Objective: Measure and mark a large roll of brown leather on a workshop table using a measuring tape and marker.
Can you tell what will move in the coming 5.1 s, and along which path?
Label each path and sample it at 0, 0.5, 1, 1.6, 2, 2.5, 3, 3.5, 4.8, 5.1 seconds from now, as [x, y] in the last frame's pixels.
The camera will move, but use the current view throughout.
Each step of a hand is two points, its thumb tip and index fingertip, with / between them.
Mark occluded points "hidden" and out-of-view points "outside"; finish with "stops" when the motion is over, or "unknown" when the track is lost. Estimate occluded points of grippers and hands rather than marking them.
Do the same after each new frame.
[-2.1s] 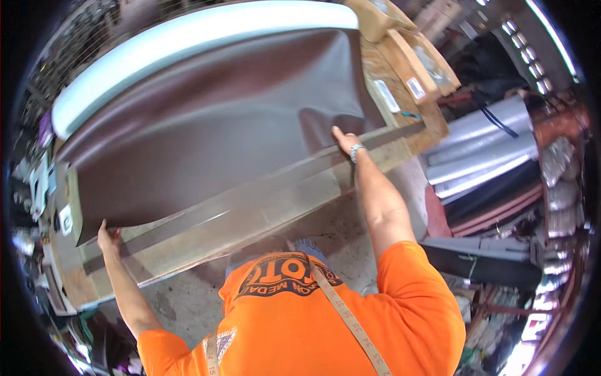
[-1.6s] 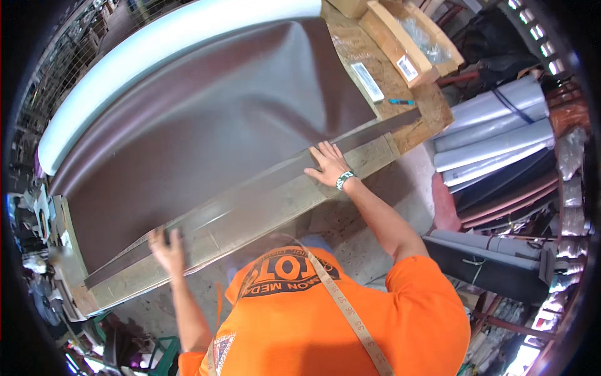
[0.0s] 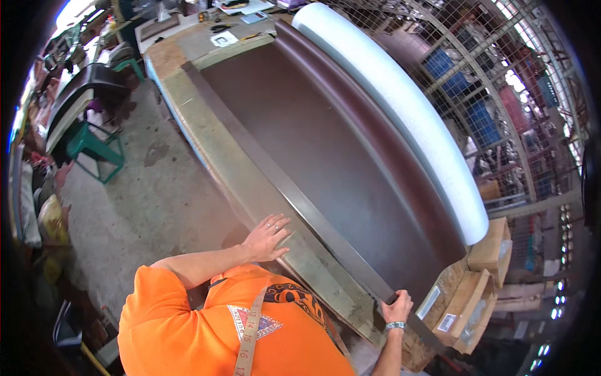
brown leather roll with unrolled sheet: [343, 150] [335, 141] [306, 159] [342, 203] [344, 197] [343, 194] [343, 194] [343, 194] [363, 196] [355, 194]
long metal ruler: [296, 197] [294, 172] [298, 178] [363, 258] [332, 248] [322, 234] [334, 250] [343, 253] [382, 291] [382, 291]
left hand: [288, 250]/[290, 232] [310, 140]/[311, 121] [257, 169]/[261, 145] [257, 201]/[259, 178] [274, 250]/[284, 227] [279, 253]/[285, 230] [299, 213]/[300, 203] [387, 160]/[384, 140] [413, 222]/[418, 201] [414, 223]/[417, 201]
right hand: [382, 302]/[398, 294] [485, 320]/[494, 308] [506, 335]/[527, 306] [403, 302]/[414, 297] [361, 290]/[379, 288] [361, 292]/[379, 287] [371, 292]/[373, 296] [377, 293]/[378, 297] [438, 248]/[449, 245] [438, 248]/[448, 245]

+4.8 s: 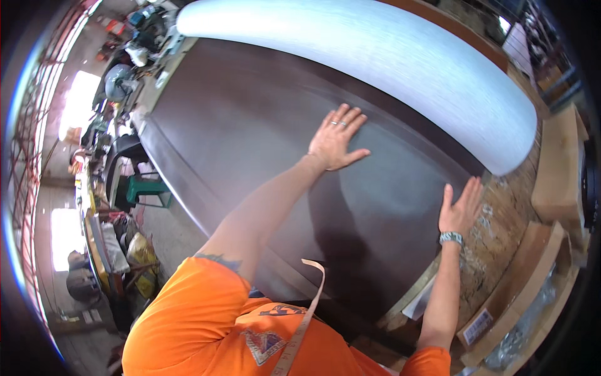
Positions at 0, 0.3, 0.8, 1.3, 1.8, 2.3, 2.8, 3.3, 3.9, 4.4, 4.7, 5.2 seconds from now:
brown leather roll with unrolled sheet: [291, 141] [289, 141] [285, 135] [242, 111] [237, 109] [242, 119] [257, 123] [302, 165] [267, 144] [261, 116] [242, 103] [219, 106]
left hand: [367, 152]/[363, 115] [370, 153]/[364, 115] [379, 152]/[372, 116] [268, 84]/[266, 66] [204, 63]/[197, 60] [200, 61]/[190, 62] [292, 110]/[285, 79] [283, 154]/[282, 121] [288, 157]/[285, 123] [289, 158]/[287, 126] [233, 149]/[235, 124] [167, 131]/[164, 121]
right hand: [450, 186]/[476, 177] [452, 186]/[478, 177] [394, 189]/[422, 182] [326, 206]/[353, 202] [324, 210]/[350, 204] [318, 210]/[342, 200] [312, 201]/[336, 194] [310, 125]/[331, 111] [473, 170]/[496, 176] [395, 189]/[424, 189] [378, 230]/[409, 239] [272, 207]/[289, 219]

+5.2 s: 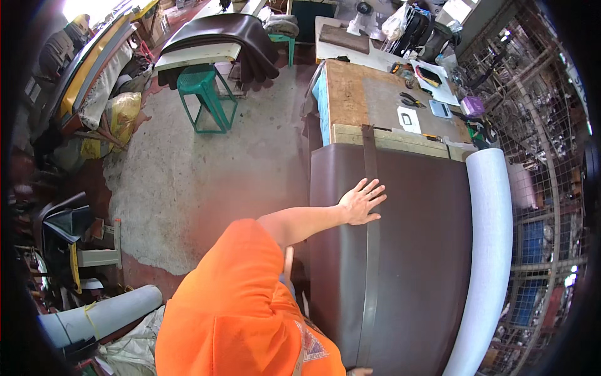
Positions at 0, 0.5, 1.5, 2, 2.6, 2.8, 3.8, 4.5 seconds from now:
brown leather roll with unrolled sheet: [408, 244] [411, 257] [413, 247] [412, 258] [410, 244] [413, 244] [411, 257] [403, 250]
left hand: [379, 218]/[385, 194] [368, 224]/[372, 199] [323, 206]/[348, 209] [319, 198]/[344, 203] [315, 188]/[337, 193] [323, 170]/[329, 171] [433, 202]/[444, 188] [435, 198]/[440, 192]
right hand: [371, 364]/[372, 375] [370, 338]/[376, 352] [358, 298]/[351, 320] [352, 297]/[348, 313] [344, 283]/[348, 306] [338, 275]/[349, 294] [341, 271]/[343, 296] [334, 275]/[341, 299]

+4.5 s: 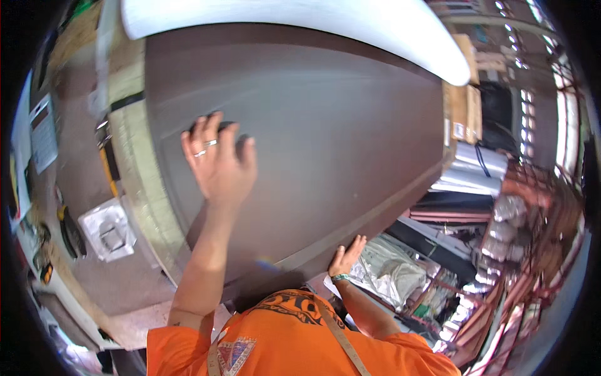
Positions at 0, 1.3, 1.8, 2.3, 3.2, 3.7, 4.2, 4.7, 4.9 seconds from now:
brown leather roll with unrolled sheet: [300, 150] [315, 149] [307, 142] [284, 131] [353, 126] stops
left hand: [245, 140]/[228, 123] [241, 133]/[226, 126] [233, 124]/[219, 119] [227, 138]/[205, 121] [350, 218]/[346, 209] [354, 205]/[344, 206] [416, 181]/[412, 177] [373, 146]/[362, 145] [355, 94]/[335, 92]
right hand: [341, 248]/[360, 236] [338, 244]/[358, 235] [332, 237]/[353, 230] [350, 251]/[356, 238] [413, 209]/[412, 203] [433, 187]/[434, 182] [439, 132]/[443, 123] [434, 133]/[437, 122] [435, 135]/[437, 123]

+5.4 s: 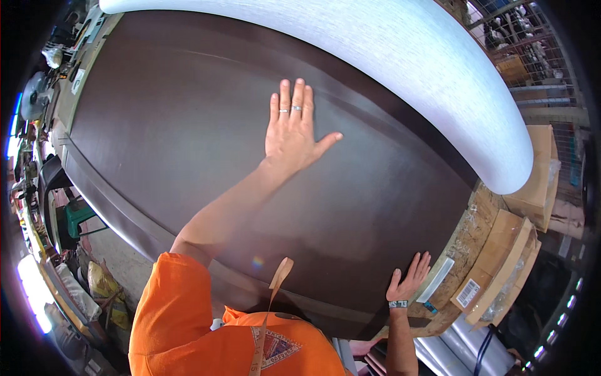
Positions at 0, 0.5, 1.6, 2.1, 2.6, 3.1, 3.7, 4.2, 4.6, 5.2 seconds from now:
brown leather roll with unrolled sheet: [258, 160] [258, 160] [258, 160] [258, 160] [258, 160] [258, 160] [258, 160] [258, 160] [258, 160] [232, 139]
left hand: [336, 131]/[303, 85] [362, 151]/[342, 98] [355, 218]/[351, 185] [362, 217]/[348, 180] [367, 219]/[351, 180] [368, 223]/[358, 181] [172, 245]/[159, 223] [169, 244]/[157, 223] [145, 248]/[137, 230] [104, 203]/[122, 203]
right hand: [399, 270]/[421, 253] [396, 268]/[417, 254] [452, 187]/[465, 182] unknown

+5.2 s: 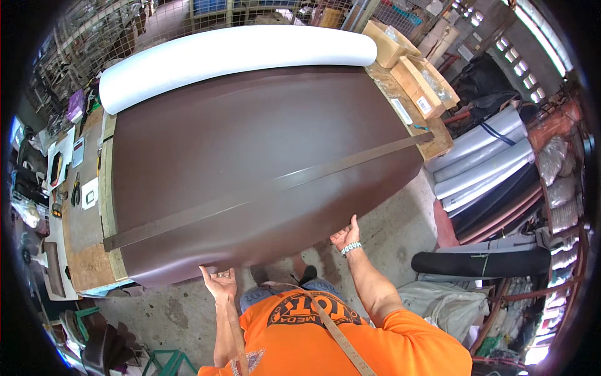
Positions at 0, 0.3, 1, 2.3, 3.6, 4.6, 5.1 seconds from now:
brown leather roll with unrolled sheet: [258, 150] [254, 146] [267, 137] [245, 207] [321, 145] hidden hidden
left hand: [199, 267]/[214, 259] [197, 266]/[207, 256] [197, 260]/[202, 262] [227, 309]/[231, 312] [282, 116]/[274, 110] unknown
right hand: [356, 213]/[338, 219] [349, 207]/[332, 214] [347, 196]/[342, 203] [379, 231]/[376, 237] [402, 171]/[402, 167] [388, 151]/[390, 141] [391, 150]/[392, 140]

